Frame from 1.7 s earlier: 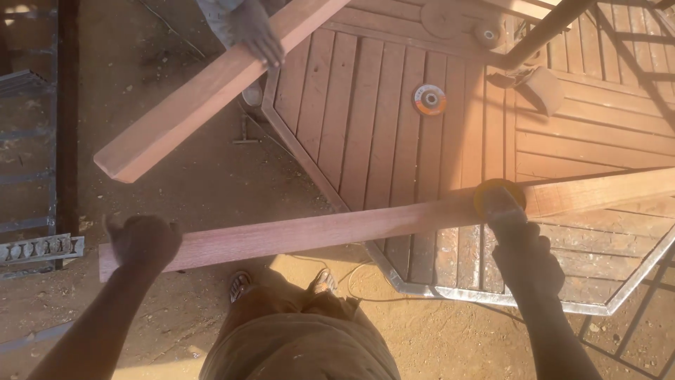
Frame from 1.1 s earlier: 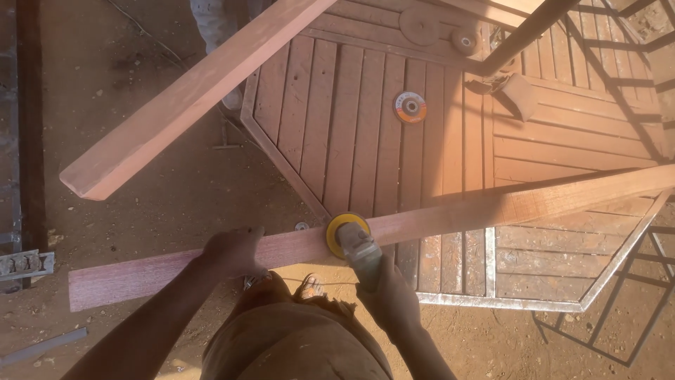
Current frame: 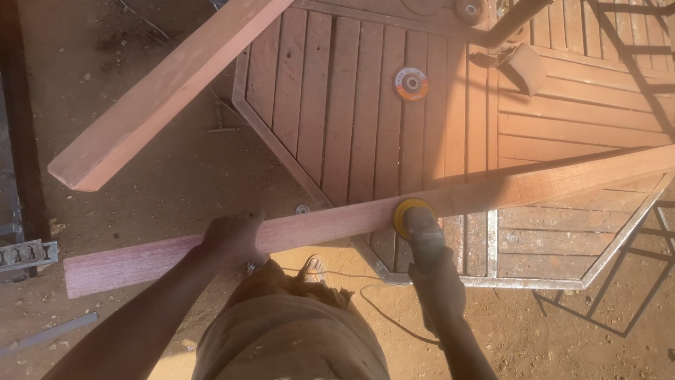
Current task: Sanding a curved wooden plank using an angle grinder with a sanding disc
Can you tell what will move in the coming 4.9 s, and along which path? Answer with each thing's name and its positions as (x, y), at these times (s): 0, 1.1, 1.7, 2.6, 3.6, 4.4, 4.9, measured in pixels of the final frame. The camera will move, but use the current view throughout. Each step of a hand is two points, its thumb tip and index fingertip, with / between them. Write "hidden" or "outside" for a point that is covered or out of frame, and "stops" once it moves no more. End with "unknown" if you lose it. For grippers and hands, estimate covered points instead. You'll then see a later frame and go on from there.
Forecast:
green angle grinder with yellow sanding disc: (426, 243) (327, 264) (366, 266) (299, 262) (342, 235) (541, 208) (503, 216)
long curved wooden plank: (385, 214) (371, 218) (369, 219) (340, 223) (373, 217) (390, 207) (380, 214)
left hand: (263, 265)/(256, 228) (188, 217)/(175, 232) (109, 229)/(125, 250) (30, 242)/(96, 240) (95, 232)/(109, 251) (340, 233)/(326, 213) (337, 240)/(324, 211)
right hand: (413, 263)/(416, 267) (318, 301)/(344, 271) (337, 282)/(374, 277) (270, 283)/(314, 275) (331, 262)/(356, 251) (522, 233)/(546, 229) (492, 240)/(514, 231)

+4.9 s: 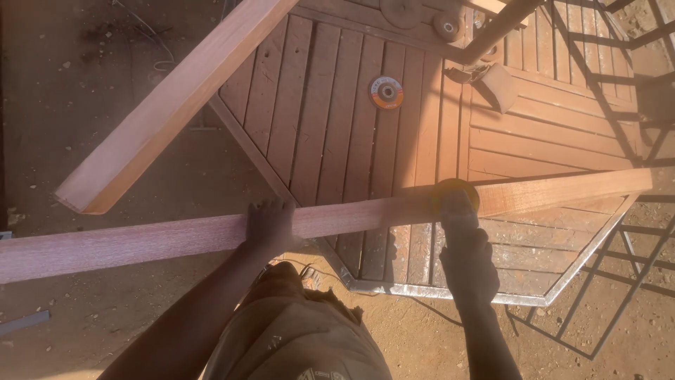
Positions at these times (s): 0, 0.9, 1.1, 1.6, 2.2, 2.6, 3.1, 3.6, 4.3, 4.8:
green angle grinder with yellow sanding disc: (460, 224) (478, 231) (466, 234) (459, 238) (448, 242) (419, 245) (360, 264) (388, 253) (387, 242) (400, 239)
long curved wooden plank: (348, 217) (357, 215) (357, 215) (357, 215) (357, 215) (357, 215) (357, 215) (357, 215) (357, 215) (366, 213)
left hand: (300, 240)/(289, 210) (434, 257)/(423, 260) (489, 273)/(475, 274) (470, 254)/(465, 271) (459, 267)/(457, 282) (434, 260)/(423, 282) (375, 284)/(363, 298) (386, 276)/(375, 286) (365, 253)/(362, 267) (302, 242)/(311, 202)
right hand: (448, 247)/(470, 239) (462, 257)/(485, 257) (455, 264)/(475, 262) (453, 265)/(471, 263) (445, 268)/(460, 267) (425, 267)/(432, 272) (368, 286)/(378, 280) (383, 277)/(393, 273) (380, 263)/(393, 258) (381, 257)/(394, 256)

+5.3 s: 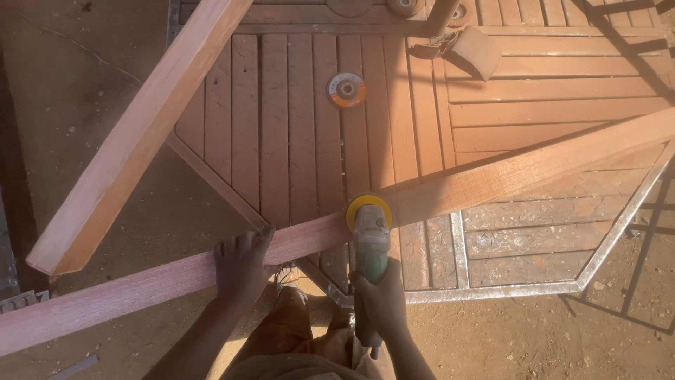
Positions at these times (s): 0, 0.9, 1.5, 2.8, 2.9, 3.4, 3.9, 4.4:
green angle grinder with yellow sanding disc: (371, 251) (371, 265) (400, 267) (369, 249) (375, 246) (375, 243) (411, 257) (424, 246)
right hand: (351, 277)/(372, 270) (355, 291)/(372, 284) (371, 285)/(395, 283) (355, 269)/(374, 269) (359, 269)/(377, 266) (360, 264)/(377, 264) (390, 280)/(409, 278) (407, 266)/(426, 269)

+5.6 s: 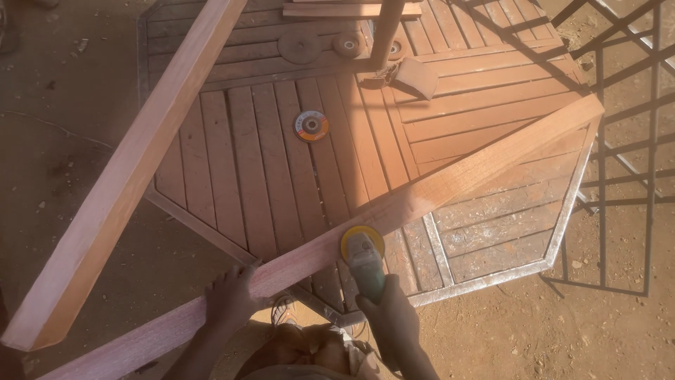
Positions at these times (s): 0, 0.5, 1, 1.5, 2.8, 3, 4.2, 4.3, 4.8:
green angle grinder with yellow sanding disc: (367, 272) (329, 286) (335, 285) (324, 278) (345, 277) (395, 252) (485, 210) (510, 195) (580, 235)
long curved wooden plank: (337, 244) (326, 247) (325, 248) (322, 246) (322, 249) (325, 248) (353, 239) (352, 231) (374, 225)
left hand: (274, 299)/(258, 258) (267, 307)/(247, 265) (254, 315)/(231, 280) (256, 314)/(230, 283) (258, 313)/(234, 281) (259, 313)/(235, 281) (346, 276)/(317, 240) (387, 259)/(365, 220) (434, 209)/(431, 186)
right hand: (361, 298)/(377, 295) (329, 308)/(339, 300) (319, 296)/(333, 298) (308, 293)/(329, 291) (334, 298)/(351, 298) (374, 274)/(395, 276) (477, 224)/(492, 222) (505, 218)/(515, 219) (570, 246)/(564, 257)

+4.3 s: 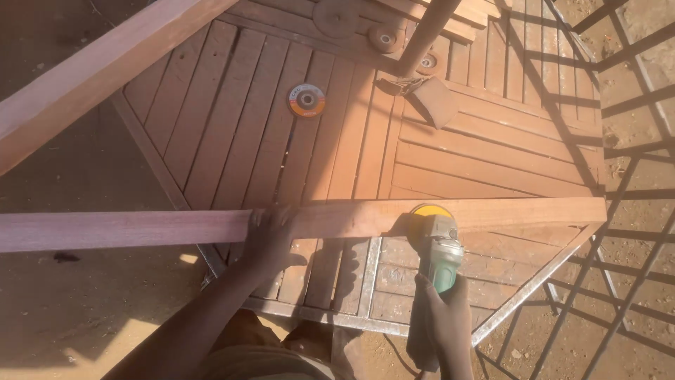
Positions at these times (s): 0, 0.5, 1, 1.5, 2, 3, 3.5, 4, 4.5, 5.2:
green angle grinder with yellow sanding disc: (441, 261) (498, 334) (466, 336) (399, 291) (357, 271) (420, 288) (476, 300) (455, 284) (524, 298) (375, 288)
long curved wooden plank: (280, 223) (304, 227) (289, 254) (261, 247) (249, 246) (257, 247) (269, 248) (285, 247) (285, 244) (264, 245)
left hand: (301, 267)/(297, 217) (373, 240)/(380, 215) (346, 286)/(362, 234) (264, 262)/(262, 232) (262, 260)/(260, 234) stops
right hand: (421, 281)/(436, 288) (481, 341)/(473, 349) (441, 356)/(449, 353) (369, 310)/(397, 315) (334, 298)/(358, 301) (393, 303)/(423, 308) (446, 305)/(467, 311) (438, 308)/(462, 305) (500, 309)/(518, 315) (364, 320)/(386, 319)

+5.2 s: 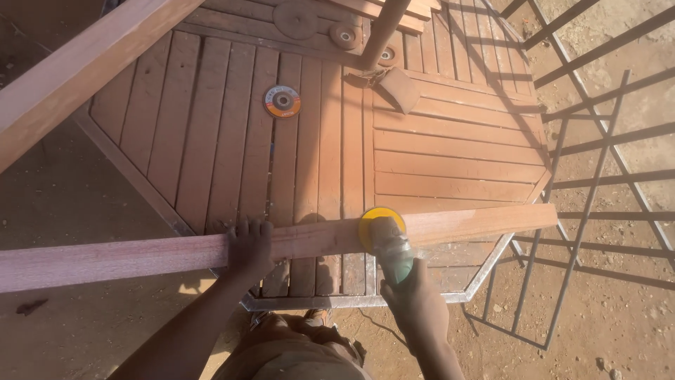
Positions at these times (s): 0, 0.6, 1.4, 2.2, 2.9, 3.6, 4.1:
green angle grinder with yellow sanding disc: (393, 255) (449, 253) (472, 262) (381, 283) (424, 249) (433, 265) (369, 266)
right hand: (390, 283)/(408, 279) (435, 275)/(456, 270) (457, 280)/(475, 279) (376, 315)/(397, 307) (409, 274)/(433, 268) (411, 286)/(438, 285) (381, 299)/(385, 289)

